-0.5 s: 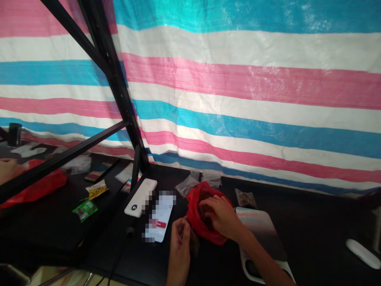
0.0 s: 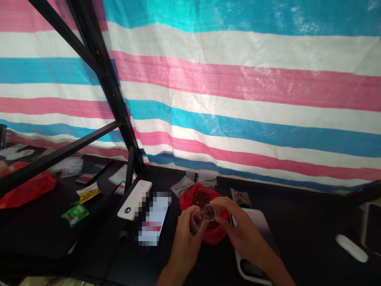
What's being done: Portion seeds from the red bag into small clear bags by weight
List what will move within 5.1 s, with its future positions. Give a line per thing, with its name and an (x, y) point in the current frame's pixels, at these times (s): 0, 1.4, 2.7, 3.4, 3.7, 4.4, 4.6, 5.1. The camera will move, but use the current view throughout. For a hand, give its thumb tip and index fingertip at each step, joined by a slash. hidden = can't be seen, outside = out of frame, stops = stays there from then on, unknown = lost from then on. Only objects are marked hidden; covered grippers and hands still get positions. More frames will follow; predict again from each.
small clear bag of seeds: (196, 222) (178, 221) (184, 230) (254, 229) (254, 229) (253, 227) (251, 225) (239, 218)
small clear plastic scoop cup: (210, 212) hidden (200, 210) (203, 206) stops
left hand: (205, 219)/(200, 211) (177, 217)/(179, 210) (190, 226)/(182, 217) (202, 250)/(201, 226) (200, 249)/(202, 230) (195, 244)/(200, 232) (194, 244)/(199, 232) (191, 241)/(197, 232)
right hand: (215, 215)/(208, 208) (198, 212)/(187, 206) (205, 220)/(198, 205) (256, 232)/(254, 217) (285, 231)/(284, 219) (263, 229)/(261, 216) (256, 226)/(257, 214) (237, 221)/(234, 207)

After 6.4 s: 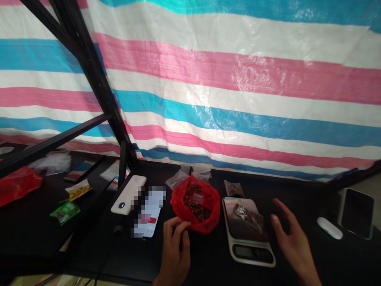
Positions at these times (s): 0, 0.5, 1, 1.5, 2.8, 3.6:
small clear bag of seeds: (248, 218) (248, 218) (248, 218) (239, 209) (245, 213) (247, 222)
right hand: (271, 213)/(272, 200) (279, 219)/(275, 210) (267, 221)/(264, 209) (238, 210)/(236, 199) (244, 215)/(240, 204) (270, 227)/(268, 216)

